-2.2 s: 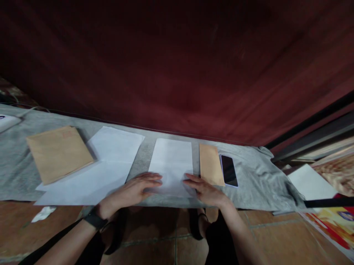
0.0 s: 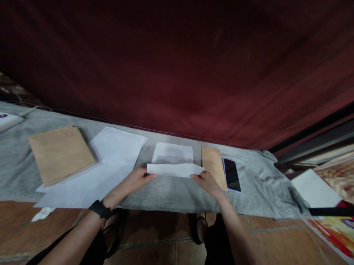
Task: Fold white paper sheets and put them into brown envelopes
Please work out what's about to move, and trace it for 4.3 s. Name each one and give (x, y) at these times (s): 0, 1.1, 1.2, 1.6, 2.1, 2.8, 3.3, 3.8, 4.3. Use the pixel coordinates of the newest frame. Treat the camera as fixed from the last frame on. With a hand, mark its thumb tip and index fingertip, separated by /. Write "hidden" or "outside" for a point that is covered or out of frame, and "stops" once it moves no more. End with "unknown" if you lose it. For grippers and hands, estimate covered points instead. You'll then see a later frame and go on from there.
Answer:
left hand: (157, 176)/(158, 175) (156, 170)/(158, 167) (154, 178)/(158, 174) (155, 168)/(154, 173) (154, 163)/(151, 168) (155, 155)/(153, 157) (156, 154)/(153, 155) (158, 156)/(157, 145) (176, 160)/(174, 151)
right hand: (192, 176)/(195, 185) (192, 174)/(189, 173) (192, 179)/(188, 177) (191, 172)/(192, 179) (189, 167)/(189, 170) (189, 160)/(192, 161) (182, 155)/(184, 149) (170, 161)/(172, 152) (173, 162)/(172, 151)

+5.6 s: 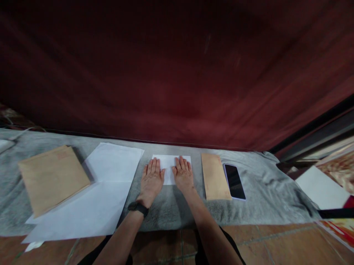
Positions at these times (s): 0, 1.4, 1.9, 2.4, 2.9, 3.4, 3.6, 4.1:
white paper sheet: (170, 170) (169, 170) (171, 166) (172, 168) (168, 181) (169, 182) stops
left hand: (162, 171)/(158, 160) (158, 175)/(153, 164) (156, 164)/(155, 158) (164, 172)/(162, 164) unknown
right hand: (174, 168)/(176, 159) (181, 170)/(186, 160) (166, 181)/(169, 166) (183, 170)/(173, 171) (178, 173)/(174, 167) (170, 179)/(171, 168) (171, 181)/(171, 168) (179, 176)/(181, 165)

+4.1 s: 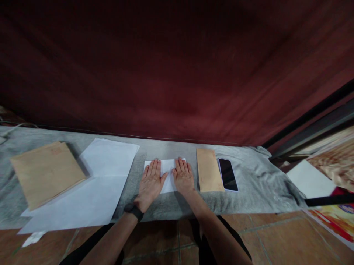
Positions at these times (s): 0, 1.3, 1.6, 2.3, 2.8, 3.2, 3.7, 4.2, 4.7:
left hand: (166, 175)/(159, 163) (166, 176)/(159, 164) (161, 176)/(153, 164) (161, 176)/(157, 164) (169, 178)/(166, 165) (169, 178)/(167, 166) (159, 176)/(153, 164) (159, 176)/(152, 165) (162, 175)/(158, 163)
right hand: (174, 170)/(176, 160) (175, 172)/(177, 162) (179, 171)/(183, 161) (170, 177)/(169, 166) (175, 173)/(178, 162) (176, 173)/(179, 162) (179, 172)/(183, 162) (188, 169)/(189, 165) (186, 173)/(185, 174)

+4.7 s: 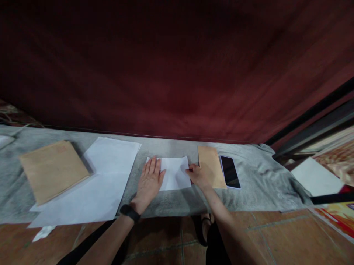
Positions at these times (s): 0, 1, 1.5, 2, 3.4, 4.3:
left hand: (164, 172)/(159, 161) (162, 172)/(163, 161) (158, 171)/(153, 160) (158, 170)/(152, 160) (151, 165)/(148, 159) (146, 178)/(150, 172)
right hand: (188, 170)/(186, 172) (169, 171)/(171, 161) (179, 168)/(185, 158) unknown

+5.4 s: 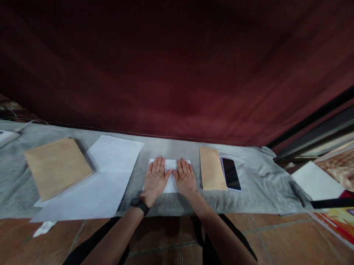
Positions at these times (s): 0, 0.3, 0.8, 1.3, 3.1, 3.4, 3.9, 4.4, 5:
white paper sheet: (169, 175) (169, 175) (169, 176) (170, 175) (172, 175) (172, 174) (177, 167) (176, 164) (174, 171)
left hand: (169, 171)/(164, 160) (163, 171)/(157, 159) (161, 171)/(156, 160) (167, 173)/(166, 162) (158, 178)/(169, 170) (160, 177)/(166, 169) (176, 186)/(176, 169) (159, 173)/(170, 161) (162, 184)/(170, 175)
right hand: (176, 172)/(178, 161) (179, 172)/(183, 161) (176, 175)/(178, 163) (171, 178)/(173, 167) unknown

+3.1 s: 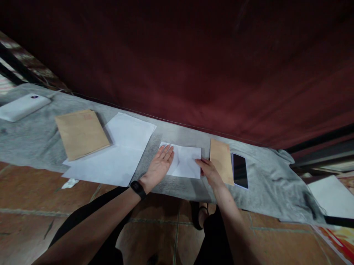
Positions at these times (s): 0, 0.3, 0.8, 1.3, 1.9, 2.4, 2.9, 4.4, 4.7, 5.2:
white paper sheet: (180, 160) (180, 160) (186, 153) (186, 150) (182, 158) stops
left hand: (167, 161)/(177, 155) (169, 160)/(175, 154) (183, 172)/(185, 156) (169, 156)/(180, 146) (170, 167)/(178, 160) (177, 170)/(181, 160) (187, 163)/(184, 151) (183, 164)/(185, 153) (183, 164)/(184, 154) (180, 163)/(183, 152)

